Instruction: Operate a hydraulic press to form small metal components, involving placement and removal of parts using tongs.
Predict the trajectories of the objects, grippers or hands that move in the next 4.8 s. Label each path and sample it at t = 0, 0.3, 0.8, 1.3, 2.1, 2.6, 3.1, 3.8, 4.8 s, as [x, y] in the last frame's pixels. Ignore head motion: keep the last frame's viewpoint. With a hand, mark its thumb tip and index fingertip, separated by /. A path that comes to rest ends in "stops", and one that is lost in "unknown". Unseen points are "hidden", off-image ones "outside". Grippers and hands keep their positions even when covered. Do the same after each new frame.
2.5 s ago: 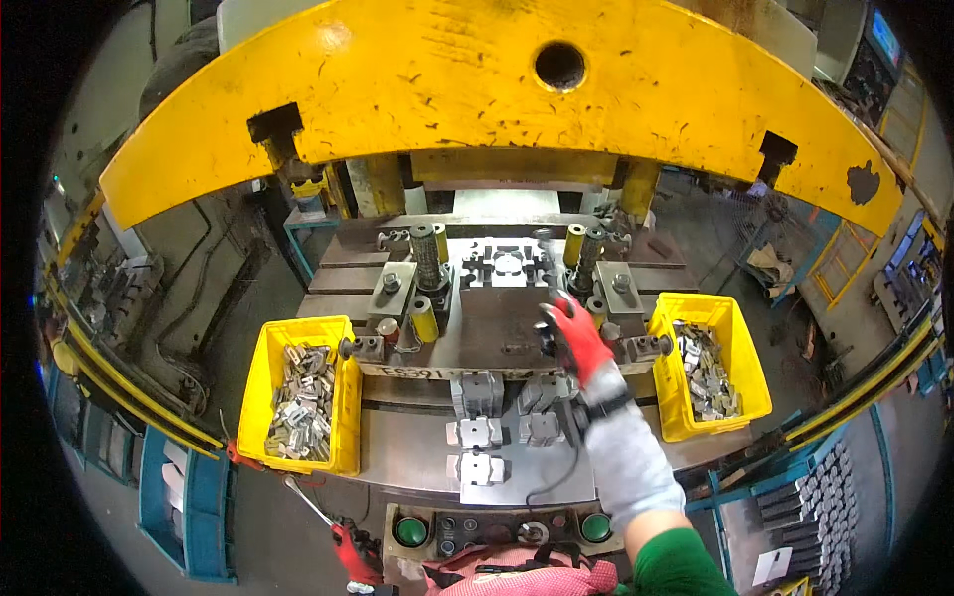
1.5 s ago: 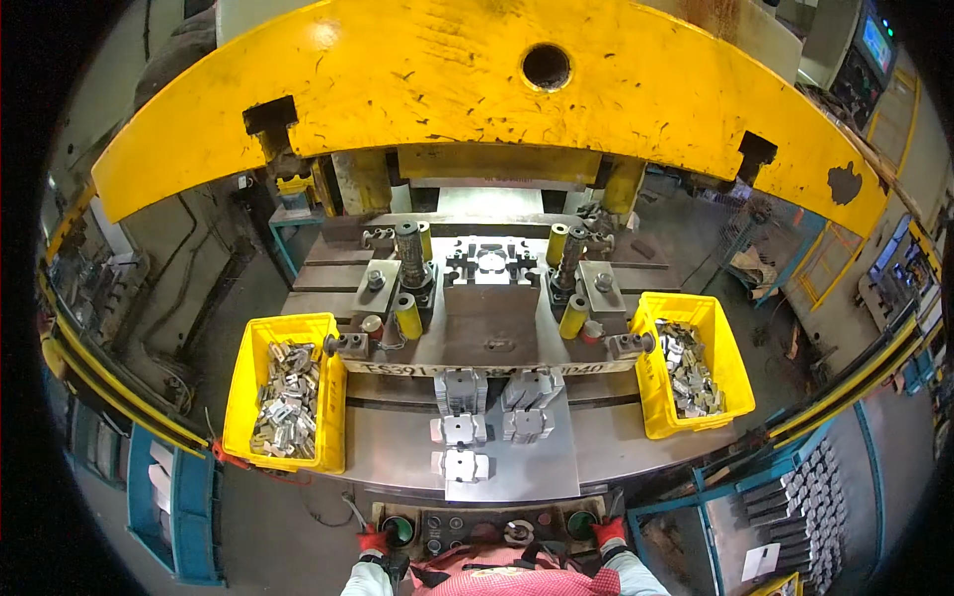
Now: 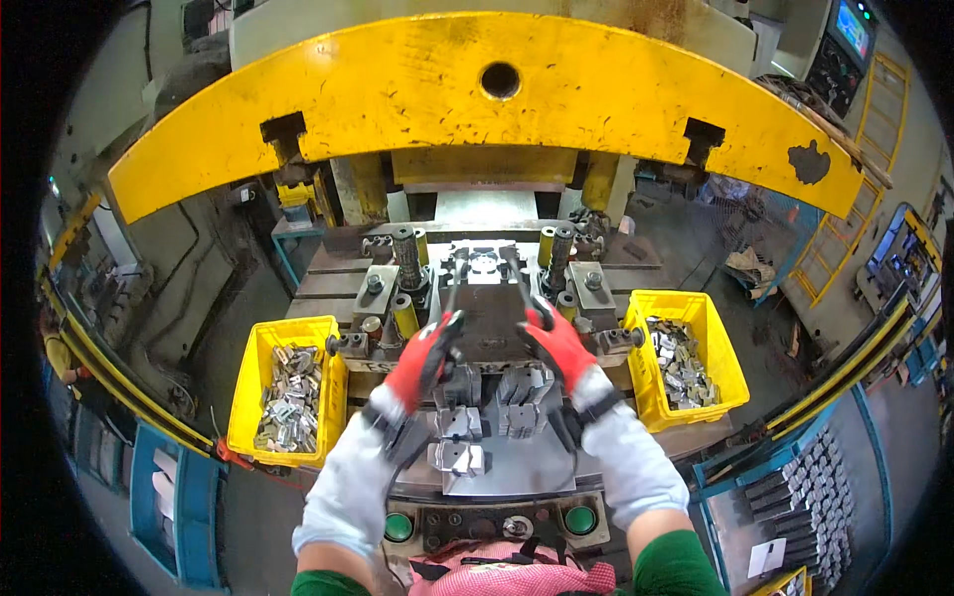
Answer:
metal pick-up tongs: [452, 298] [447, 268] [302, 459] [298, 467] [306, 512] [368, 522] [359, 519] [356, 517] [458, 274]
metal pick-up tongs: [523, 291] [500, 267] [682, 447] [549, 428] [522, 289] [649, 506] [613, 503] [609, 502] [495, 270]
flat metal blank: hidden hidden hidden [523, 387] [482, 263] [482, 263] [482, 263] hidden hidden
left hand: [454, 325]/[461, 319] [445, 290]/[459, 285] [315, 487]/[326, 480] [340, 499]/[339, 489] [328, 521]/[335, 524] [386, 531]/[384, 535] [387, 534]/[365, 526] [388, 530]/[368, 532] [464, 299]/[472, 289]
right hand: [525, 330]/[533, 302] [505, 305]/[516, 288] [666, 470]/[685, 452] [556, 468]/[559, 440] [525, 315]/[529, 306] [629, 516]/[652, 512] [584, 522]/[612, 513] [585, 519]/[613, 511] [504, 293]/[511, 286]

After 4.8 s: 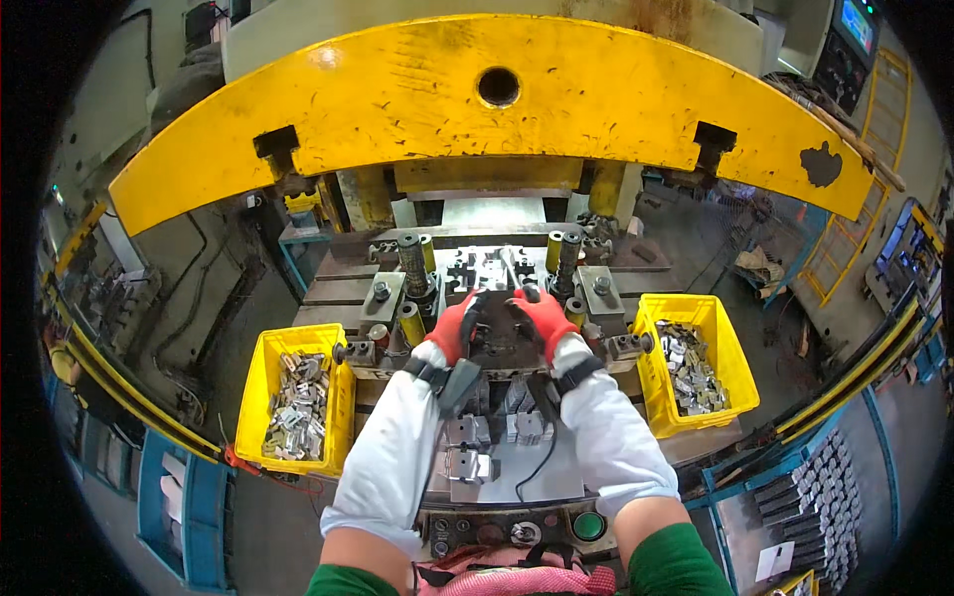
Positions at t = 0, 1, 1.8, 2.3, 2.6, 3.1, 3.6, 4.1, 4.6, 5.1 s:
metal pick-up tongs: [477, 283] [487, 287] [296, 452] [311, 455] [310, 482] [313, 497] [365, 522] stops
metal pick-up tongs: [514, 279] [682, 418] [570, 449] [549, 341] [519, 297] [502, 297] [710, 416] [620, 509] stops
flat metal blank: hidden hidden hidden [521, 300] [504, 266] [498, 267] [497, 271] [497, 271] [497, 271] hidden
left hand: [483, 308]/[491, 298] [489, 301]/[496, 304] [331, 476]/[331, 461] [346, 491]/[346, 482] [335, 508]/[340, 500] [337, 517]/[342, 512] [381, 534]/[384, 537] [398, 534]/[391, 531] [401, 532]/[379, 531] [400, 531]/[380, 529]
right hand: [523, 301]/[530, 294] [669, 452]/[681, 434] [582, 486]/[591, 458] [552, 383]/[560, 355] [509, 316]/[517, 312] [493, 317]/[511, 310] [673, 446]/[693, 435] [597, 528]/[628, 521] stops

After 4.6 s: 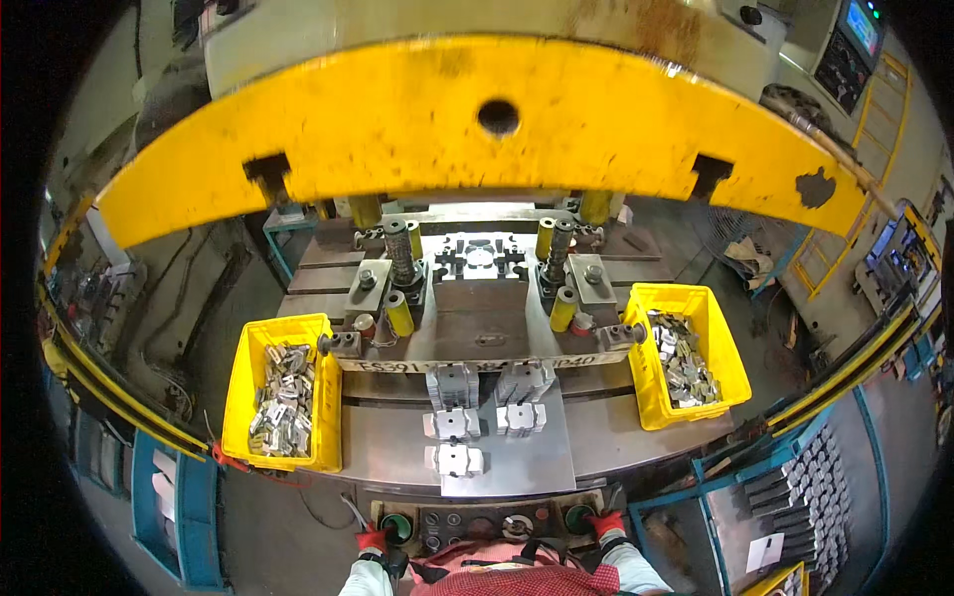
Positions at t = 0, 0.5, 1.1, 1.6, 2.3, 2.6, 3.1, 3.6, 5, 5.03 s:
metal pick-up tongs: [359, 516] [361, 509] [308, 447] [470, 269] [464, 267] [322, 356] [310, 449] [306, 464] [368, 513] [367, 512]
metal pick-up tongs: [613, 501] [615, 502] [721, 401] [517, 265] [660, 346] [719, 400] [552, 446] [527, 285] [620, 505] [618, 503]
flat metal blank: hidden hidden hidden hidden hidden [529, 414] [529, 415] [504, 246] [491, 257] [491, 257]
left hand: [393, 524]/[371, 523] [392, 523]/[372, 521] [346, 479]/[340, 465] [466, 282]/[478, 286] [469, 287]/[470, 287] [346, 406]/[342, 387] [325, 478]/[334, 464] [335, 489]/[337, 480] [390, 528]/[370, 533] [389, 527]/[366, 532]
right hand: [586, 518]/[619, 512] [589, 517]/[615, 511] [691, 427]/[688, 418] [518, 285]/[521, 282] [658, 385]/[661, 369] [710, 427]/[709, 421] [561, 482]/[568, 455] [532, 317]/[536, 303] [599, 521]/[620, 513] [594, 521]/[616, 513]

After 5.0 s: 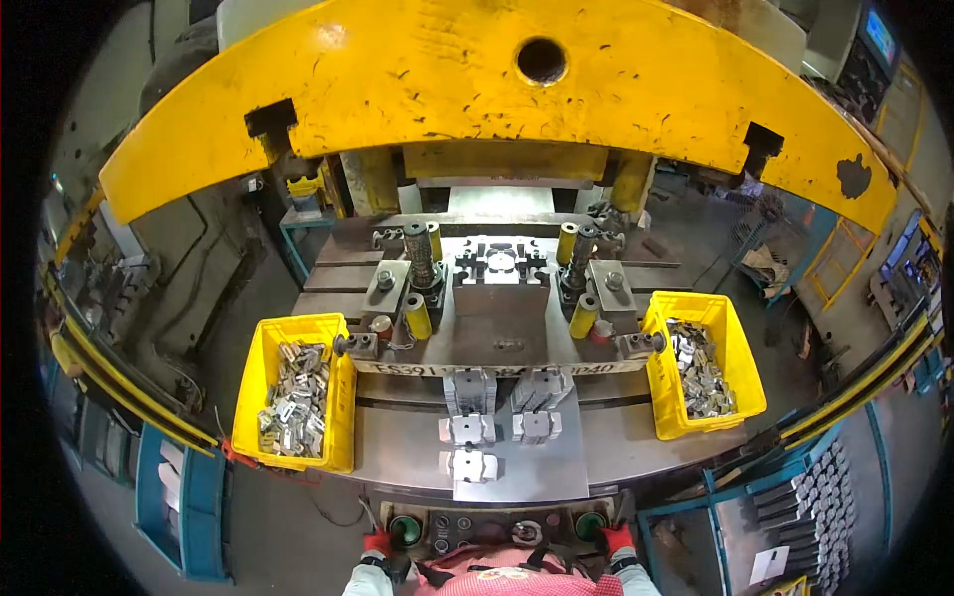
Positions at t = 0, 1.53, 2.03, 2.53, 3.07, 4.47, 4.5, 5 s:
metal pick-up tongs: [370, 514] [295, 483] [490, 277] [300, 431] [327, 458] [348, 523] stops
metal pick-up tongs: [622, 511] [730, 448] [531, 276] [716, 425] [560, 452] [516, 289] stops
flat metal blank: hidden hidden hidden [536, 426] [540, 410] [500, 263] stops
left hand: [392, 530]/[369, 535] [324, 497]/[323, 490] [488, 292]/[500, 288] [317, 456]/[336, 453] [362, 494]/[362, 482] [376, 538]/[373, 534] stops
right hand: [598, 528]/[620, 520] [705, 471]/[712, 463] [531, 291]/[526, 288] [697, 456]/[701, 446] [566, 491]/[570, 461] [514, 311]/[523, 305] stops

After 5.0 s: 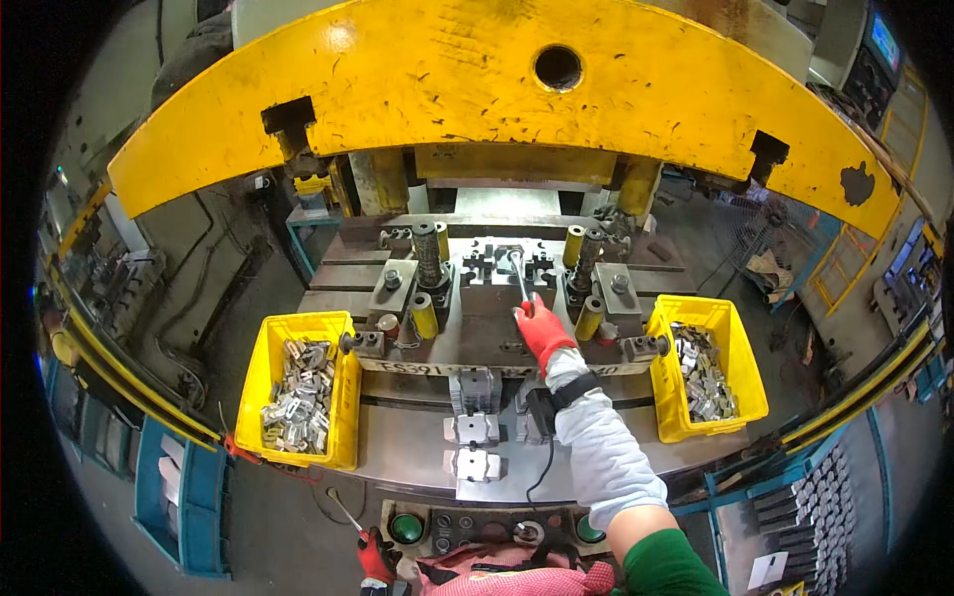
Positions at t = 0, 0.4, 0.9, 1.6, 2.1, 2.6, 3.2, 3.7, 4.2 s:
metal pick-up tongs: [352, 519] [365, 519] [378, 508] [367, 508] [371, 507] [279, 478] [487, 263] [316, 450] [309, 459]
metal pick-up tongs: [523, 286] [594, 315] [638, 519] [625, 511] [625, 510] [743, 454] [538, 263] [706, 445] [564, 441]
flat metal blank: hidden hidden hidden hidden hidden hidden hidden [542, 426] [540, 403]
left hand: [374, 532]/[374, 535] [385, 529]/[383, 531] [408, 517]/[399, 516] [402, 522]/[370, 520] [405, 521]/[371, 516] [303, 499]/[307, 485] [485, 283]/[495, 282] [314, 474]/[332, 466] [350, 493]/[346, 478]
right hand: [516, 309]/[528, 307] [584, 346]/[587, 330] [622, 527]/[637, 525] [596, 527]/[631, 518] [599, 524]/[625, 518] [707, 474]/[726, 468] [540, 290]/[536, 286] [690, 475]/[704, 461] [569, 491]/[574, 458]

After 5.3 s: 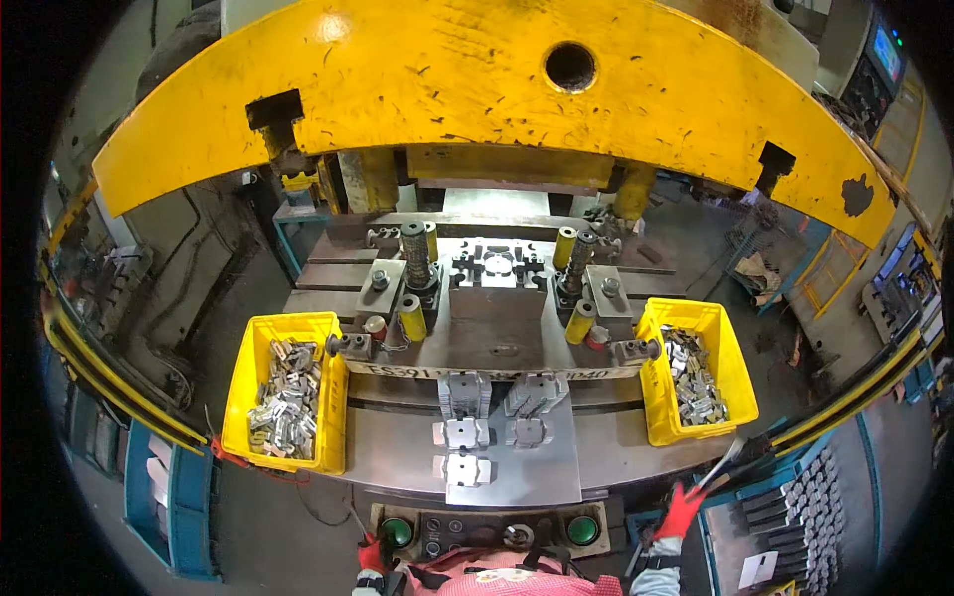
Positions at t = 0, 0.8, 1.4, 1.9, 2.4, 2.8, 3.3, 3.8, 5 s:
metal pick-up tongs: [361, 524] [354, 512] [351, 511] [280, 488] [470, 274] [305, 390] [317, 446] [290, 481] [358, 521]
metal pick-up tongs: [713, 474] [612, 513] [609, 512] [720, 446] [512, 276] [709, 386] [547, 463] [536, 308] [672, 407]
flat metal blank: hidden hidden hidden hidden hidden [529, 427] [530, 431] [515, 267] [486, 263]
left hand: [387, 539]/[385, 539] [385, 530]/[366, 524] [383, 525]/[360, 519] [306, 506]/[306, 496] [471, 284]/[481, 282] [332, 437]/[331, 421] [350, 484]/[355, 472] [319, 509]/[322, 499] [373, 534]/[362, 529]
right hand: [679, 487]/[705, 487] [584, 530]/[616, 520] [583, 528]/[612, 521] [696, 464]/[705, 455] [511, 297]/[512, 291] [683, 426]/[701, 408] [555, 500]/[563, 473] [540, 352]/[547, 326] [638, 436]/[648, 420]

